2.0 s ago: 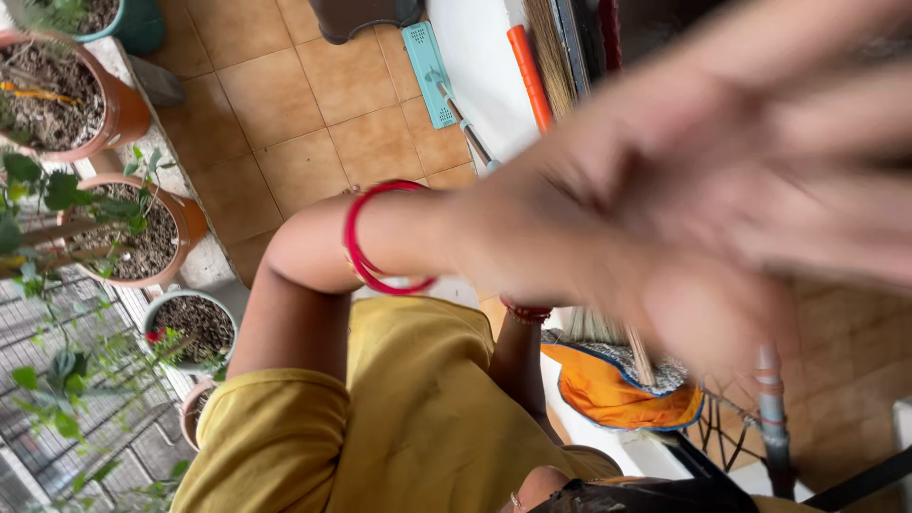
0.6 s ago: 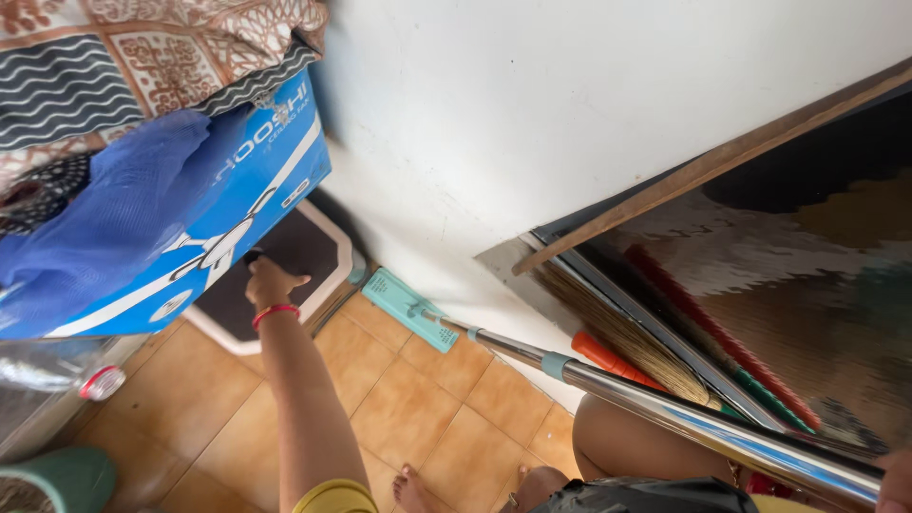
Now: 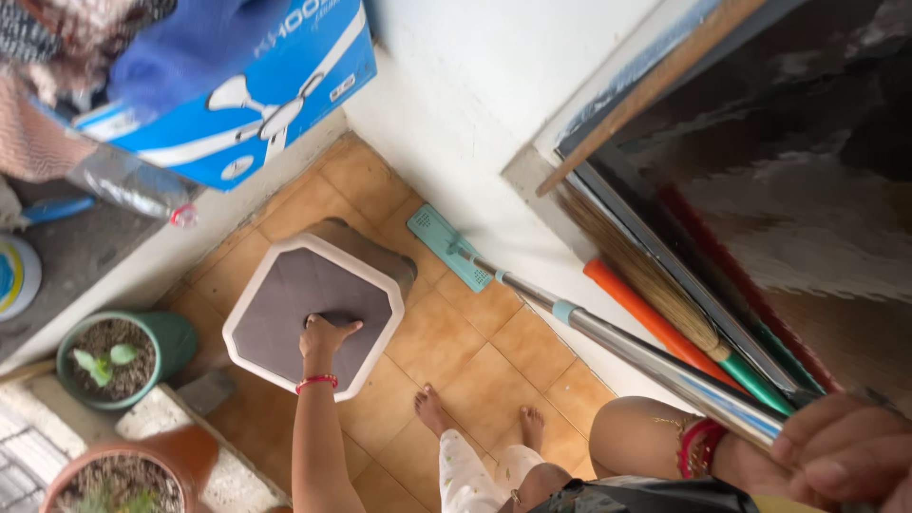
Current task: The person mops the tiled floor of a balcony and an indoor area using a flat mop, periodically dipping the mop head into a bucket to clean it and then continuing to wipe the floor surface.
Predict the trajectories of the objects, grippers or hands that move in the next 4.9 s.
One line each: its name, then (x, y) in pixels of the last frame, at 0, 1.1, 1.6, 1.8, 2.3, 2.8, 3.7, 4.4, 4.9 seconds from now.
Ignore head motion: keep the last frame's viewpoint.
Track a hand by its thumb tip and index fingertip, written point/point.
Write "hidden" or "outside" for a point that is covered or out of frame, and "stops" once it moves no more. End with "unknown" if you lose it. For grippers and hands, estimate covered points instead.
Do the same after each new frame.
teal flat mop with metal handle: (564, 311) (631, 445) (501, 361) (483, 364) (388, 461) (360, 446) (284, 503) outside outside
brown plastic stool with pale rim: (319, 313) (354, 481) stops
left hand: (361, 328)/(308, 322) outside (572, 476)/(564, 462) (554, 475)/(549, 471) outside (492, 458)/(481, 448) (384, 473)/(374, 480) outside outside
right hand: (797, 474)/(859, 454) outside outside/(573, 493) outside/(558, 501) outside (521, 484)/(506, 473) outside outside outside

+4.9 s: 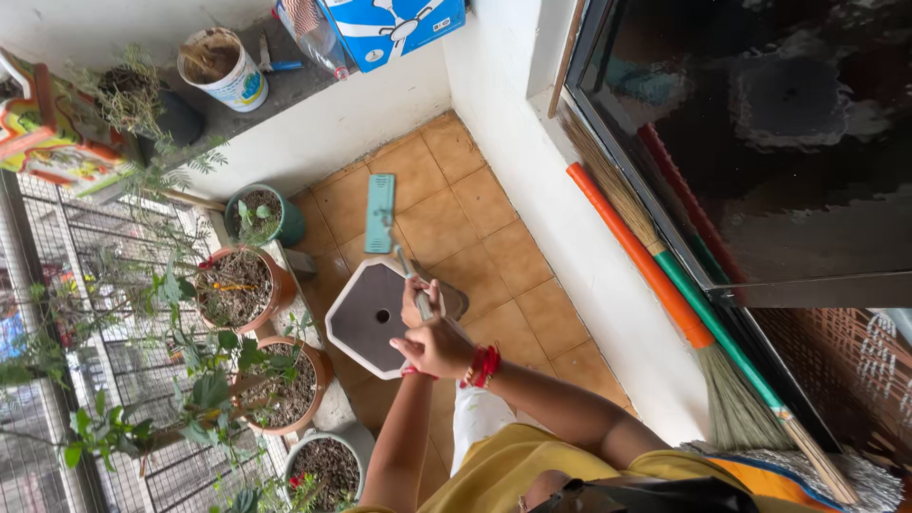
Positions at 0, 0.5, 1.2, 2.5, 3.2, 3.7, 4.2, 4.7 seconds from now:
teal flat mop with metal handle: (398, 252) (471, 270) (484, 246) (478, 340) (458, 314) (459, 231) (455, 227) (472, 238)
left hand: (435, 283)/(424, 284) (504, 341)/(499, 336) (523, 314)/(517, 312) (540, 401)/(535, 387) (518, 377)/(515, 365) (524, 308)/(517, 302) (535, 289)/(533, 273) (551, 300)/(551, 284)
right hand: (396, 345)/(421, 351) (488, 411)/(503, 420) (503, 339)/(517, 355) (530, 433)/(524, 451) (500, 396)/(490, 411) (524, 318)/(511, 328) (552, 248)/(534, 275) (586, 263)/(564, 287)

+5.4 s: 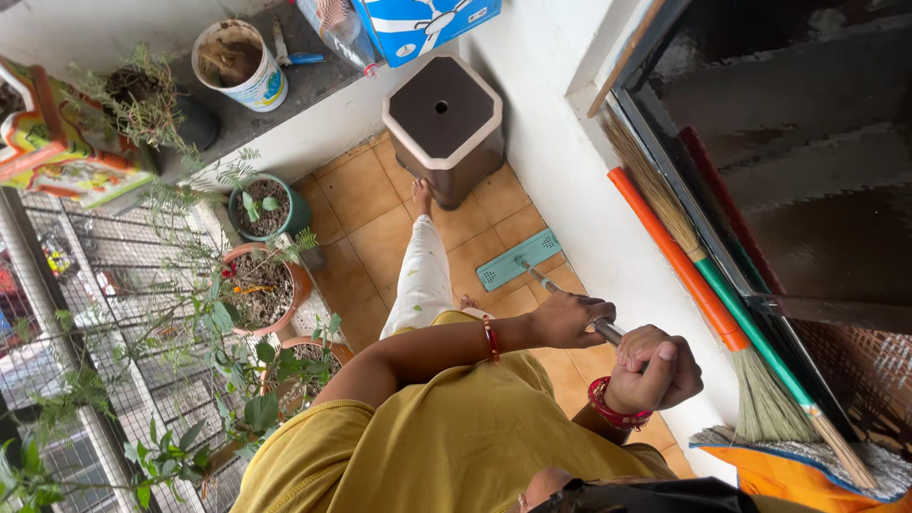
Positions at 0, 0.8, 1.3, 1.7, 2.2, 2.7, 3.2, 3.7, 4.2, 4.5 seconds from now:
teal flat mop with metal handle: (546, 282) (540, 284) (540, 284) (526, 296) (417, 301) (391, 295) (492, 398) (450, 385) (430, 393) (449, 429)
left hand: (605, 338)/(607, 320) (600, 329)/(600, 312) (593, 336)/(593, 320) (578, 338)/(573, 329) (484, 339)/(474, 335) (461, 357)/(457, 357) (586, 437)/(575, 443) (528, 434)/(522, 437) (512, 428)/(506, 423) (548, 508)/(539, 500)
right hand: (669, 342)/(644, 359) (660, 330)/(635, 347) (650, 351)/(625, 361) (620, 395)/(594, 386) (529, 434)/(526, 432) (460, 380)/(462, 394) (592, 482)/(595, 487) (528, 496)/(539, 496) (527, 480)/(526, 479) outside/(553, 496)

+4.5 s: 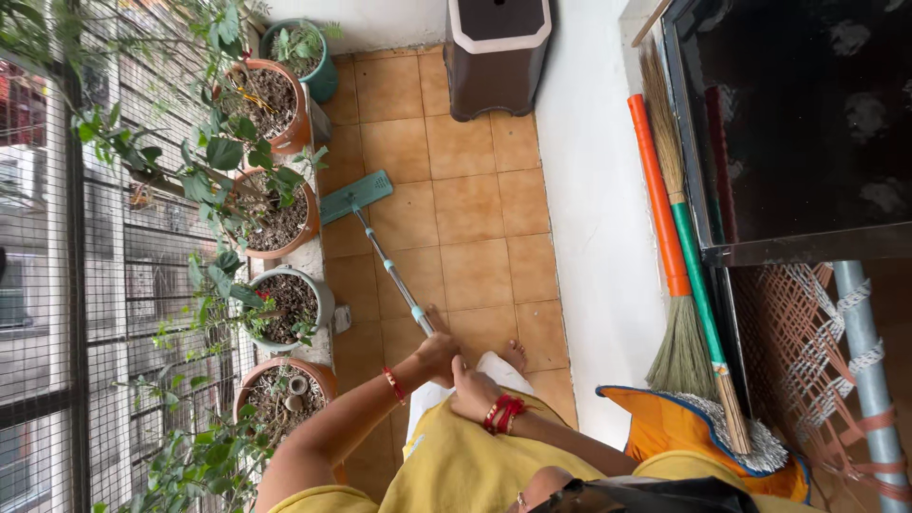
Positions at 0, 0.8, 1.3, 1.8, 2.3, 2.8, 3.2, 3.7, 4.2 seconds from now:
teal flat mop with metal handle: (389, 265) (360, 219) (362, 217) (383, 265) (415, 329) (429, 338) (436, 335) (444, 316) (408, 276)
left hand: (449, 375)/(443, 367) (419, 275)/(411, 272) (418, 280)/(413, 272) (445, 325)/(441, 320) (484, 371)/(479, 371) (505, 372)/(499, 366) (508, 351)/(503, 355) (502, 338)/(487, 325) (457, 312)/(450, 301)
right hand: (458, 392)/(459, 361) (415, 293)/(410, 292) (416, 291)/(409, 279) (445, 345)/(439, 323) (499, 417)/(482, 382) (530, 414)/(499, 382) (527, 400)/(501, 373) (532, 411)/(523, 379) (462, 351)/(449, 333)

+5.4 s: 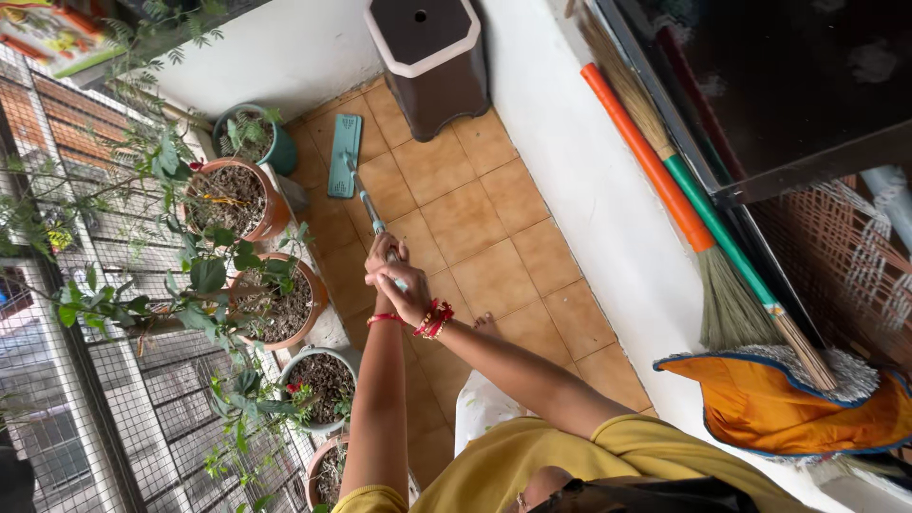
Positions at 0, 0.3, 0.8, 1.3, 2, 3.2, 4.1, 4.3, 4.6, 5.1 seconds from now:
teal flat mop with metal handle: (365, 200) (448, 272) (643, 456) (625, 427) (592, 489) (514, 373) outside outside outside (446, 508)
left hand: (404, 243)/(399, 243) (489, 316)/(478, 325) outside (631, 493)/(626, 461) outside outside outside outside outside outside
right hand: (383, 277)/(379, 274) (463, 374)/(474, 381) outside outside outside (566, 446)/(572, 440) outside outside outside outside

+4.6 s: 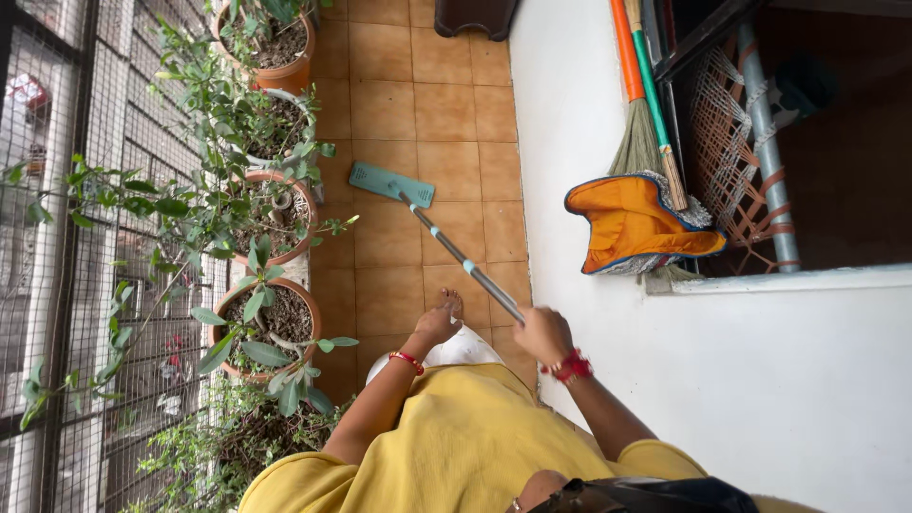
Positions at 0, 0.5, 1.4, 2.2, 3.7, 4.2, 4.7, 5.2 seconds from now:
teal flat mop with metal handle: (435, 231) (383, 146) (412, 299) (449, 282) (560, 326) (565, 270) (535, 431) (499, 360)
left hand: (463, 323)/(455, 306) (417, 344)/(403, 327) (461, 372)/(459, 332) (441, 425)/(421, 396) (564, 438)/(577, 429) (537, 409)/(549, 369) (565, 505)/(578, 495) (510, 449)/(515, 410)
right hand: (517, 320)/(517, 312) (426, 217)/(427, 214) (485, 421)/(489, 395) (507, 322)/(495, 313) (562, 450)/(564, 433) (574, 357)/(581, 337) outside (552, 499)/(557, 473)

